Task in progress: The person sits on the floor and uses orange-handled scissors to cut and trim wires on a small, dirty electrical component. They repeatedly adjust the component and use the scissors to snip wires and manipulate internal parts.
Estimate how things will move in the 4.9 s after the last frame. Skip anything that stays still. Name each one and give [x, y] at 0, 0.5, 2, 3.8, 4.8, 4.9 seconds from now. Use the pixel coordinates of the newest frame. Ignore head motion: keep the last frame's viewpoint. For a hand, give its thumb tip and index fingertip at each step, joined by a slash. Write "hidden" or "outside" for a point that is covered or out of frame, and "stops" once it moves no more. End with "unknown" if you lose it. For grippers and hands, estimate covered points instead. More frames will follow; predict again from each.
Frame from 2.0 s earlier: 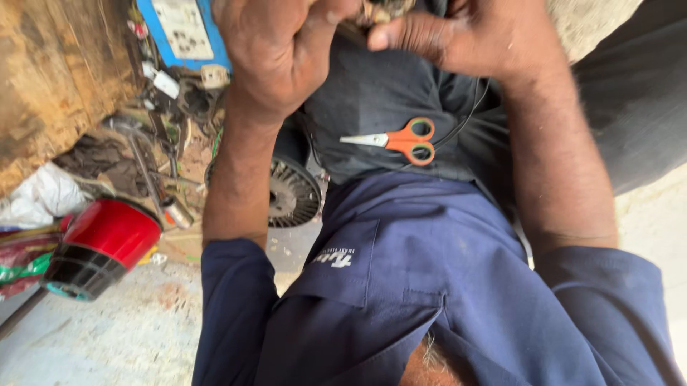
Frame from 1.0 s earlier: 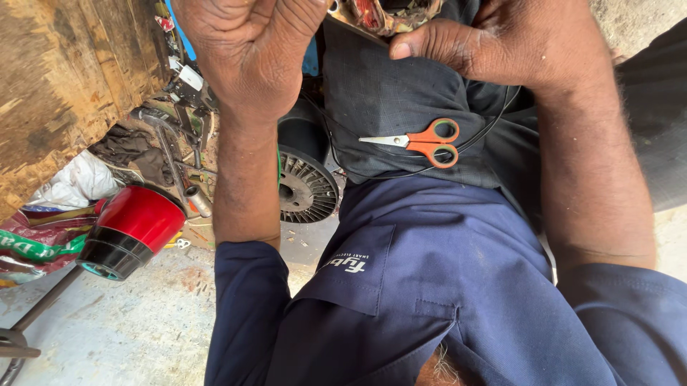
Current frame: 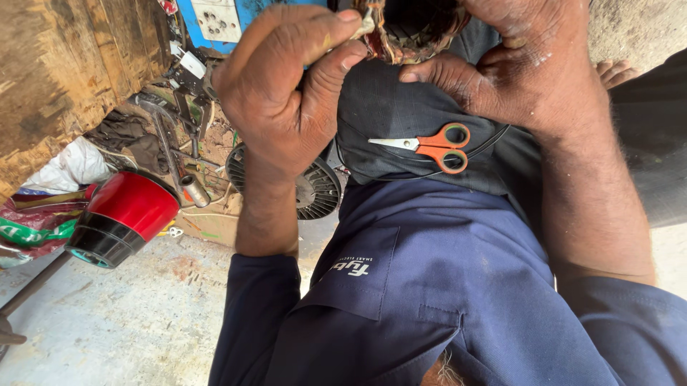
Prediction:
dirty motor stator with wire leads: [414, 21] [422, 18] outside [455, 38] [441, 53] [431, 49]
left hand: [366, 44]/[346, 19] [402, 93]/[379, 49] [401, 83]/[379, 48] unknown
right hand: [421, 76]/[438, 20] [410, 68]/[434, 15] [401, 44]/[431, 45] [458, 42]/[468, 36] [445, 63]/[460, 73] [441, 67]/[453, 76]

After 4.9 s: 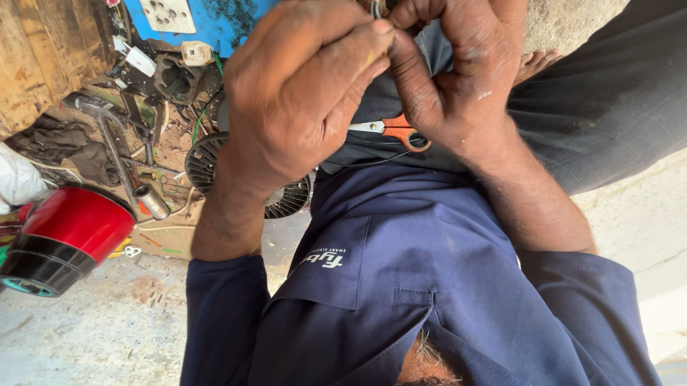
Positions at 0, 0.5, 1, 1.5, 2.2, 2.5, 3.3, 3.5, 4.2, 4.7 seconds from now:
dirty motor stator with wire leads: [379, 7] [365, 10] [420, 5] [447, 6] outside outside outside outside outside outside
left hand: [378, 61]/[380, 31] [378, 67]/[362, 28] [380, 39]/[398, 5] [408, 22]/[416, 11] [406, 32]/[420, 13] [398, 38]/[407, 25] [356, 46]/[349, 39] [350, 65]/[345, 46] [357, 57]/[360, 18] [359, 48]/outside
right hand: [391, 31]/[401, 38] [380, 31]/[384, 39] [374, 74]/[423, 34] [431, 50]/[455, 17] [421, 69]/[447, 32] [413, 41]/[423, 24] [388, 41]/[391, 33] [386, 43]/[391, 37] [381, 61]/[401, 54] [403, 76]/[429, 44]

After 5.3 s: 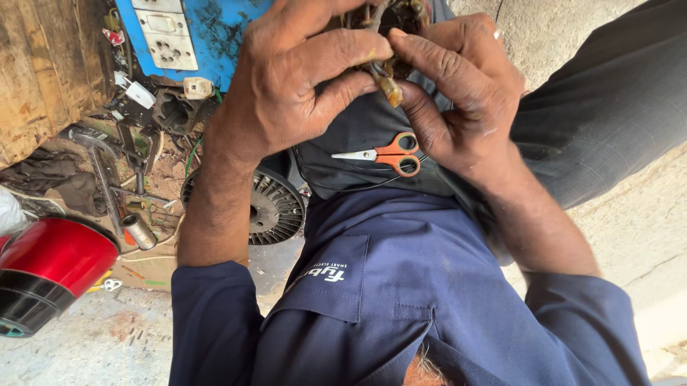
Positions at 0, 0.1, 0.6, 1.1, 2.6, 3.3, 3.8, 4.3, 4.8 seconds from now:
dirty motor stator with wire leads: [392, 21] [393, 19] [388, 38] [399, 44] [405, 30] [370, 24] outside [379, 27] [375, 24]
left hand: [369, 89]/[370, 54] [371, 87]/[369, 51] [370, 90]/[362, 79] [373, 86]/[393, 64] [388, 69]/[399, 53] [348, 47]/[364, 19] [347, 27]/outside [336, 68]/[329, 50] [350, 54]/[318, 45]
right hand: [389, 86]/[402, 36] [389, 78]/[398, 36] [394, 85]/[411, 86] [397, 91]/[408, 93] [429, 76]/[453, 43] [330, 83]/outside [363, 58]/outside [332, 78]/outside [345, 75]/outside

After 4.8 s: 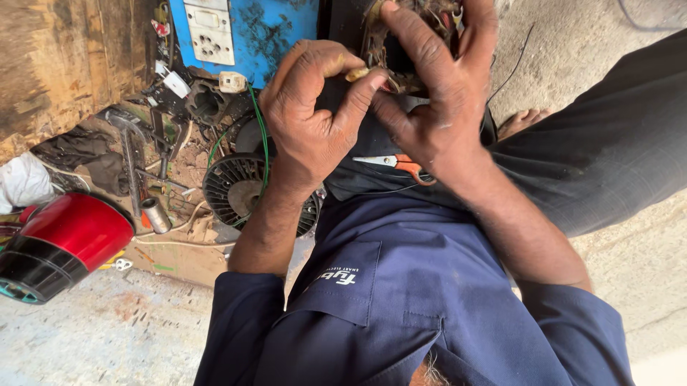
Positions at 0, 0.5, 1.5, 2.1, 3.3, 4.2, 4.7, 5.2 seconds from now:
dirty motor stator with wire leads: [408, 45] [405, 47] [385, 20] [383, 28] [378, 43] [383, 40] [371, 65] [382, 61]
left hand: [381, 71]/[352, 59] [362, 74]/[345, 62] [365, 70]/[334, 82] [355, 86]/[340, 81] [350, 82]/[336, 71] [365, 82]/[337, 68] [346, 75]/[338, 66] [364, 84]/[340, 69]
right hand: [374, 91]/[399, 15] [382, 90]/[384, 23] [377, 60]/[351, 47] [372, 91]/[350, 55] [365, 82]/[364, 60] [374, 81]/[369, 64] [362, 81]/[354, 64] [373, 78]/[365, 66]

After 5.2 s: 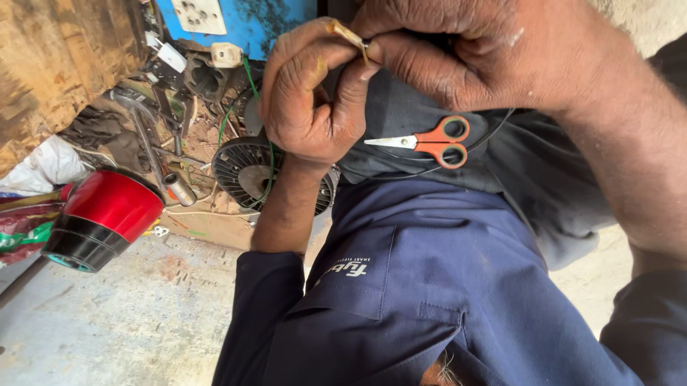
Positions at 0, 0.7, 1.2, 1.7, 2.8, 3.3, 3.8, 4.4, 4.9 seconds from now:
dirty motor stator with wire leads: [397, 27] [394, 33] [414, 21] [427, 24] [393, 10] [427, 6] [452, 13] [464, 28] [456, 27]
left hand: [376, 57]/[343, 42] [350, 46]/[346, 39] [364, 47]/[351, 22] [364, 57]/[341, 16] [366, 51]/[345, 42] [376, 76]/[338, 18] [397, 60]/[344, 7] [404, 77]/[366, 27] [390, 78]/[364, 22]
right hand: [385, 51]/[374, 37] [391, 60]/[382, 41] [395, 48]/[386, 35] [448, 72]/[455, 9] [403, 69]/[402, 29] [417, 62]/[418, 39] [417, 106]/[422, 68] [419, 114]/[427, 91] [405, 110]/[418, 86]

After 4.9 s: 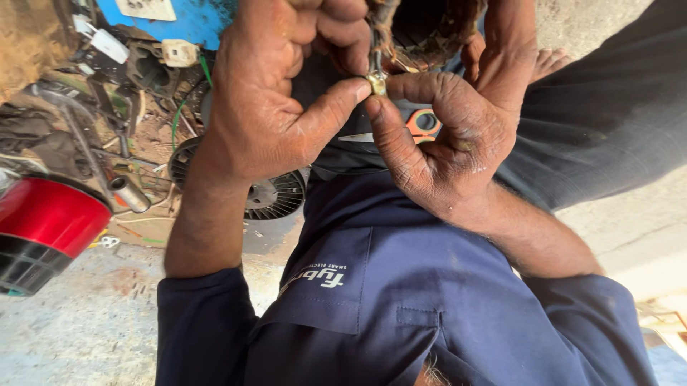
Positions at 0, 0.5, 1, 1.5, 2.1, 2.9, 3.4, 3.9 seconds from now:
orange-handled scissors: [408, 132] [408, 132] [392, 139] [438, 174] [430, 162] [414, 158] [425, 137] [392, 136]
left hand: [359, 76]/[331, 17] [363, 67]/[341, 9] [376, 85]/[365, 27] [398, 108]/[382, 62] [408, 104]/[383, 64] [399, 102]/[377, 69] [402, 100]/[390, 85] [375, 98]/[369, 85]
right hand: [375, 110]/[388, 85] [379, 116]/[403, 84] [417, 163]/[392, 124] [444, 218]/[416, 157] [450, 214]/[411, 151] [436, 212]/[391, 159] [432, 194]/[403, 132] [406, 160]/[401, 123]

